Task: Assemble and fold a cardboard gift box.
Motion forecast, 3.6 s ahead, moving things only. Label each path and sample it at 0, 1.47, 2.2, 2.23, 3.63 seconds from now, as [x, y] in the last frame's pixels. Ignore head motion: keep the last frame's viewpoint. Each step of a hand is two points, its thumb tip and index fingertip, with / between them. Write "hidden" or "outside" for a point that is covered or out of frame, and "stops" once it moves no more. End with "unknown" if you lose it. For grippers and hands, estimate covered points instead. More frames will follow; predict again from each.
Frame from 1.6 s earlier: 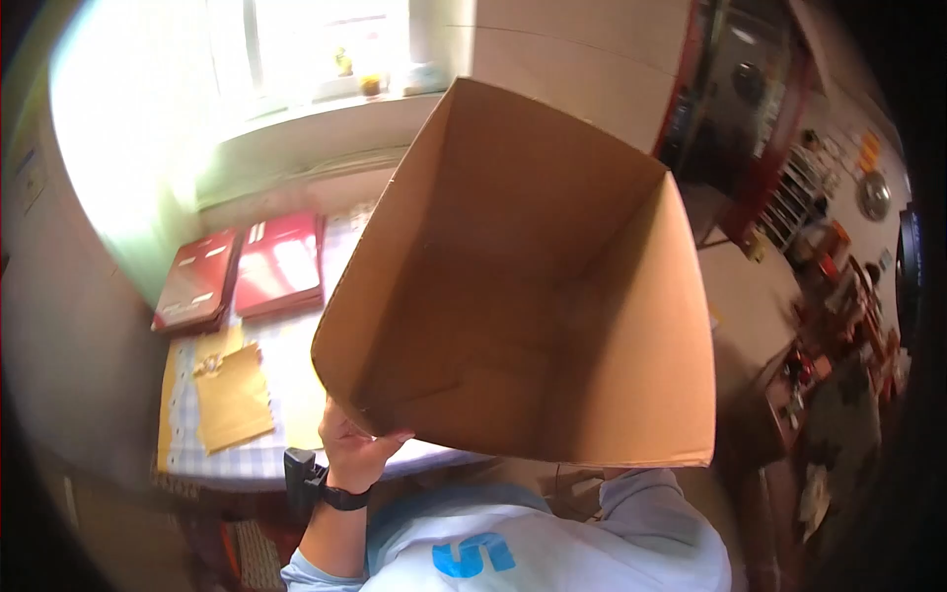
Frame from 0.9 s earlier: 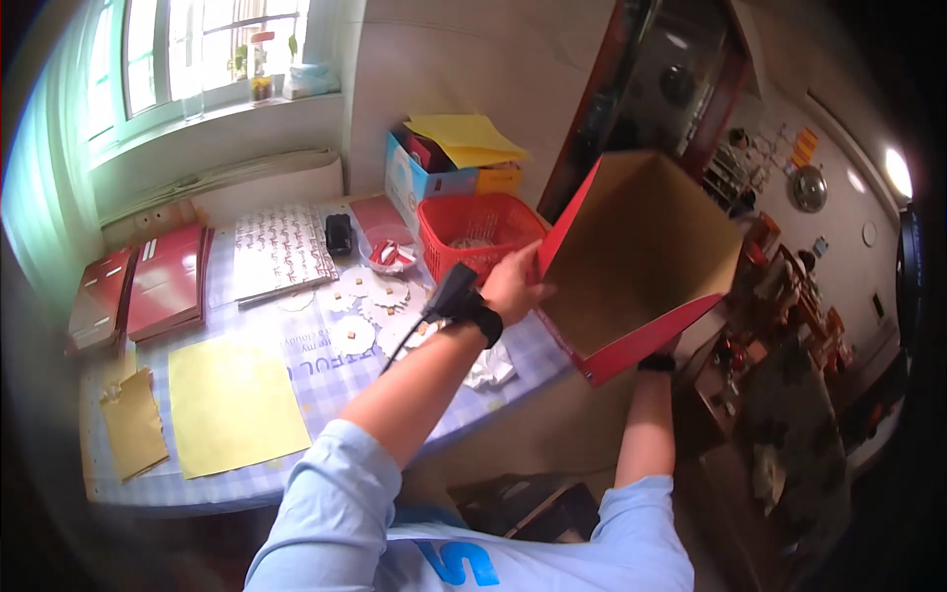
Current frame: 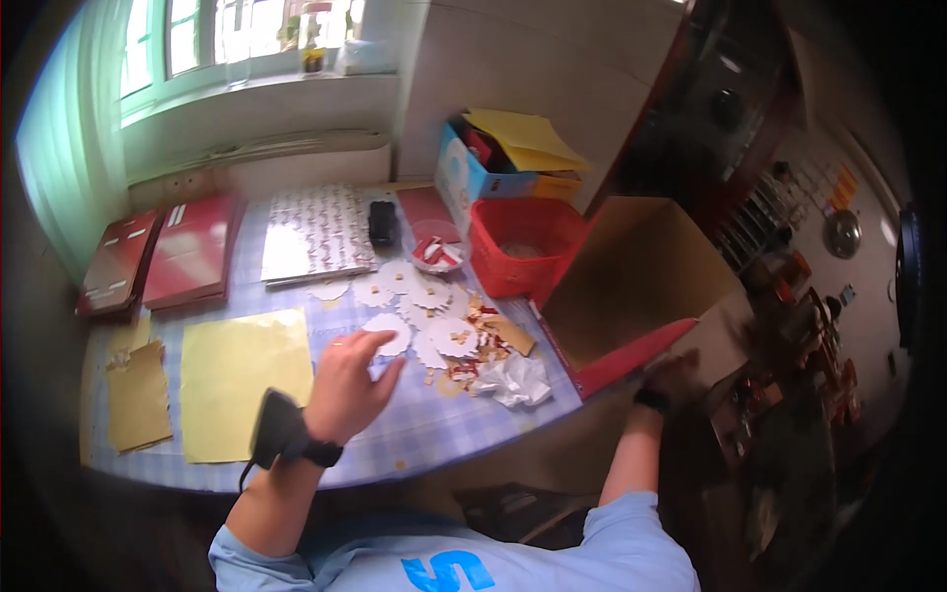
flat red die-cut card with white strips: [118, 262] [118, 262] [118, 262] [118, 262] [129, 232]
left hand: [399, 362]/[394, 338] [276, 419]/[264, 392] [148, 408]/[136, 396] [133, 408]/[122, 398] [93, 279]/[97, 259]
right hand: [691, 353]/[692, 345] [405, 363]/[406, 363] [384, 374]/[386, 356] [382, 371]/[384, 351] [312, 355]/[318, 342]

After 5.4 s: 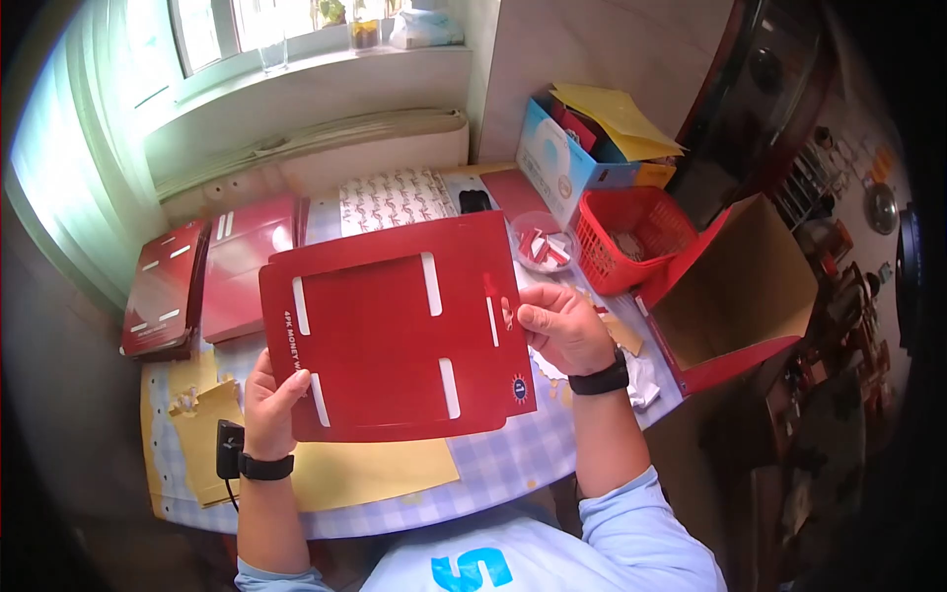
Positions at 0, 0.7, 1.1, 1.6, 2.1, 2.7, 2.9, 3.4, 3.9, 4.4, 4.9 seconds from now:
flat red die-cut card with white strips: [394, 329] [325, 296] [309, 302] [295, 297] [285, 294] [284, 299] [289, 298] [294, 301] stops
pile of white scalloped paper discs: [521, 311] [521, 311] [521, 311] [521, 311] [521, 311] [496, 313] [495, 314] [492, 334] stops
left hand: [304, 372]/[298, 341] [244, 356]/[242, 326] [238, 351]/[238, 324] [226, 348]/[226, 324] stops
right hand: [523, 311]/[505, 298] [610, 317]/[601, 310] [627, 342]/[629, 335] [585, 352]/[582, 333] [581, 326]/[582, 317] [522, 333]/[531, 293] [515, 348]/[526, 298] [564, 327]/[562, 304] [546, 352]/[553, 345] [559, 374]/[559, 333] [539, 377]/[545, 340]

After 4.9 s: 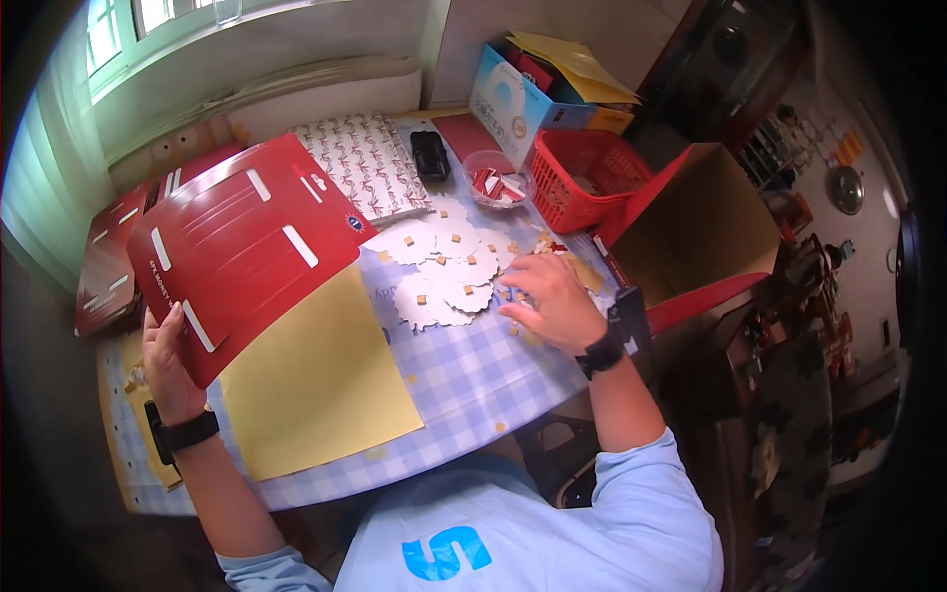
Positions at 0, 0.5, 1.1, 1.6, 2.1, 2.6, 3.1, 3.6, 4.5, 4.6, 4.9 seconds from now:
flat red die-cut card with white strips: [243, 255] [244, 255] [249, 252] [249, 253] [247, 253] [248, 254] [248, 253] [247, 251] [259, 254] [276, 263] [299, 275]
left hand: [172, 307]/[172, 282] [175, 307]/[174, 278] [175, 307]/[176, 283] [177, 306]/[177, 280] [176, 306]/[176, 282] [177, 305]/[177, 278] [176, 307]/[175, 278] [177, 307]/[176, 281] [191, 309]/[185, 279] [203, 310]/[198, 280] [219, 327]/[215, 287]
right hand: [499, 317]/[503, 278] [540, 301]/[542, 275] [533, 266]/[536, 259] [527, 278]/[533, 271] [525, 277]/[530, 279] [543, 258]/[539, 257] [544, 267]/[533, 259] [514, 302]/[511, 296] [525, 308]/[534, 295] [501, 310]/[511, 261] [423, 249]/[432, 201]

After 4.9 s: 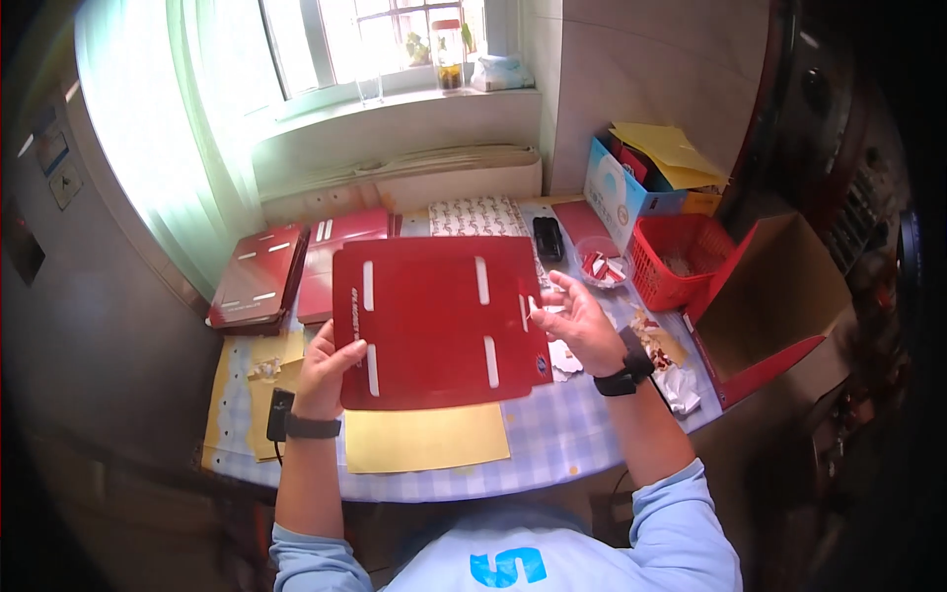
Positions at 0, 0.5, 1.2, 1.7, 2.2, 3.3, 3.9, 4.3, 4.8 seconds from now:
flat red die-cut card with white strips: [435, 321] [457, 402] [473, 413] [473, 413] [474, 413] [463, 415] stops
left hand: [362, 346]/[363, 317] [426, 423]/[409, 363] [446, 429]/[429, 375] [444, 429]/[427, 379] [440, 432]/[426, 381] [417, 415]/[401, 396] [396, 390]/[402, 388] [398, 394]/[405, 391] [407, 402]/[397, 378]
right hand: [534, 315]/[546, 277] [512, 350]/[506, 331] [606, 339]/[609, 337] [545, 335]/[551, 334] [644, 338]/[650, 338] [487, 406]/[486, 353] [479, 406]/[478, 349] [477, 409]/[481, 360] [481, 407]/[466, 352]

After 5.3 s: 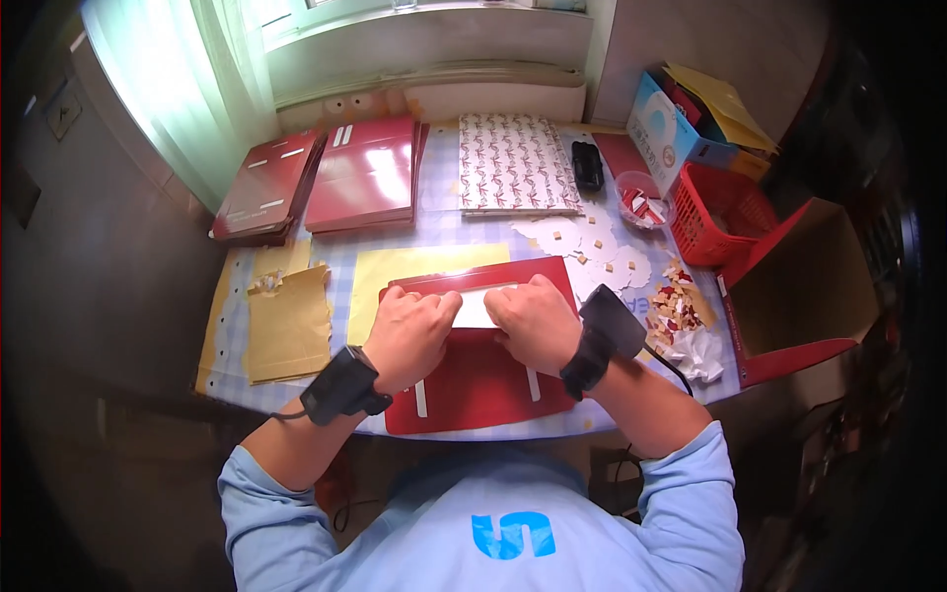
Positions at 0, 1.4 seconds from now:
left hand: [433, 336]/[447, 314] [462, 351]/[414, 343]
right hand: [498, 335]/[496, 316] [480, 352]/[510, 326]

